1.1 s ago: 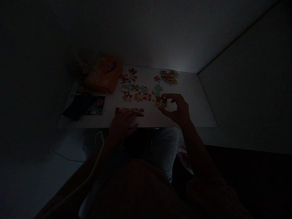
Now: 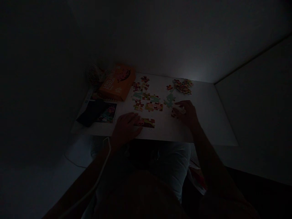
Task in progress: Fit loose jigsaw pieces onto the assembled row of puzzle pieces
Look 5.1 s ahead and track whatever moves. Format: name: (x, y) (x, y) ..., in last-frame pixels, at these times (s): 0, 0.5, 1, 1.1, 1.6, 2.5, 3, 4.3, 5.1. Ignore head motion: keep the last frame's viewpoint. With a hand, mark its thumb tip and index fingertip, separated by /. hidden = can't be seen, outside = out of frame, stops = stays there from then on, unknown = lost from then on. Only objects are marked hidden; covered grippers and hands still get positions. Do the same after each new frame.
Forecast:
red and yellow jigsaw piece with fence post: (188, 110) (186, 110) (186, 110) (186, 110) (186, 110) (186, 110) (186, 110) (240, 136) (168, 125)
brown and yellow jigsaw edge piece: (139, 105) (139, 105) (141, 107) (151, 108) (159, 124) stops
left hand: (139, 127)/(143, 118) (139, 126)/(142, 120) (139, 126)/(143, 121) (139, 126)/(142, 120) (153, 134)/(157, 123) (154, 134)/(156, 123) (151, 133)/(152, 124) (152, 133)/(152, 121) (152, 133)/(151, 120)
right hand: (173, 109)/(175, 105) (144, 106)/(146, 100) (145, 111)/(145, 106) (154, 114)/(155, 109) (161, 127)/(157, 126) (162, 127)/(156, 125) (189, 115)/(193, 110) (223, 138)/(250, 127) (168, 128)/(166, 125)

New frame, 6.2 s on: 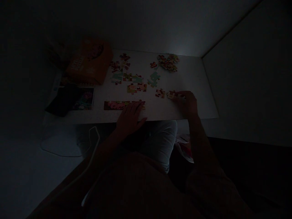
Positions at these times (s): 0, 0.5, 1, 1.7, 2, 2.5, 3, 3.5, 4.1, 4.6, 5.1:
jigsaw edge piece with fence pattern: (125, 64) (125, 64) (125, 64) (129, 69) (128, 57) (130, 1) (165, 39) (164, 80) (149, 101) (149, 98) (153, 97)
left hand: (145, 117)/(147, 102) (137, 113)/(135, 102) (120, 106)/(116, 96) (120, 106)/(118, 97) (119, 106)/(118, 94) (118, 105)/(118, 92) (119, 105)/(115, 96) (119, 104)/(117, 96) (120, 105)/(117, 96) (120, 105)/(117, 96) (120, 105)/(115, 97)
right hand: (173, 98)/(176, 95) (155, 96)/(156, 91) (143, 89)/(143, 83) (130, 73)/(133, 69) (134, 66)/(136, 58) (156, 54)/outside (172, 69)/(177, 42) (166, 89)/(168, 74) (150, 104)/(148, 102) (151, 102)/(150, 98) unknown

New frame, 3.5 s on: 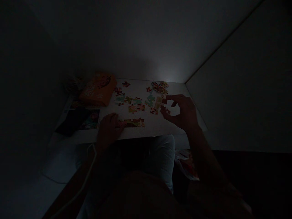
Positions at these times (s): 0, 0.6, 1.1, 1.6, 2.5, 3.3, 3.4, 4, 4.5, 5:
jigsaw edge piece with fence pattern: (160, 105) (148, 119) (149, 116) (152, 115) (158, 114) (154, 111) (154, 111) (159, 111) (149, 122) (148, 121)
left hand: (123, 123)/(121, 116) (123, 123)/(121, 115) (124, 123)/(121, 116) (123, 124)/(119, 116) (124, 124)/(120, 116) (124, 123)/(120, 115) (124, 123)/(120, 115) (124, 123)/(120, 115) (124, 123)/(119, 116) (142, 132)/(142, 122)
right hand: (162, 110)/(162, 100) (149, 121)/(147, 119) (150, 119)/(149, 116) unknown

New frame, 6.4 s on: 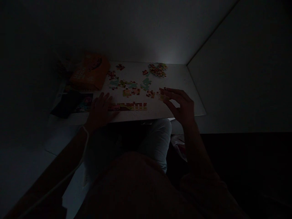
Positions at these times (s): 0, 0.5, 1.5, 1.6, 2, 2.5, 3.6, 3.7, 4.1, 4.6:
red and yellow jigsaw piece with fence post: (162, 94) (152, 106) (153, 104) (153, 104) (154, 107) (155, 108) stops
yellow jigsaw piece with red patches: (151, 94) (151, 94) (151, 94) (151, 94) (151, 94) (151, 94) (153, 102) (154, 102) (153, 101) (155, 93)
left hand: (118, 111)/(114, 97) (116, 110)/(110, 98) (113, 108)/(112, 100) stops
right hand: (163, 101)/(159, 93) (152, 110)/(149, 108) (154, 107)/(150, 106) (153, 107)/(150, 106) (154, 111)/(151, 108) (153, 102)/(153, 95) (155, 104)/(154, 101) (155, 105)/(154, 101) (155, 104)/(154, 97) (151, 94)/(151, 90)

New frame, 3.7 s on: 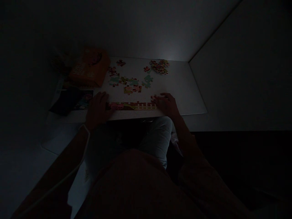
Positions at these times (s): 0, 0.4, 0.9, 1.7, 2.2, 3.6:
yellow jigsaw piece with red patches: (155, 99) (155, 99) (157, 90) (158, 90) stops
pink and red jigsaw piece: (137, 89) (137, 89) (137, 89) (153, 96) hidden (154, 100)
right hand: (157, 102)/(155, 98) (156, 102)/(156, 95) (152, 92)/(153, 87) (152, 98)/(153, 94) unknown

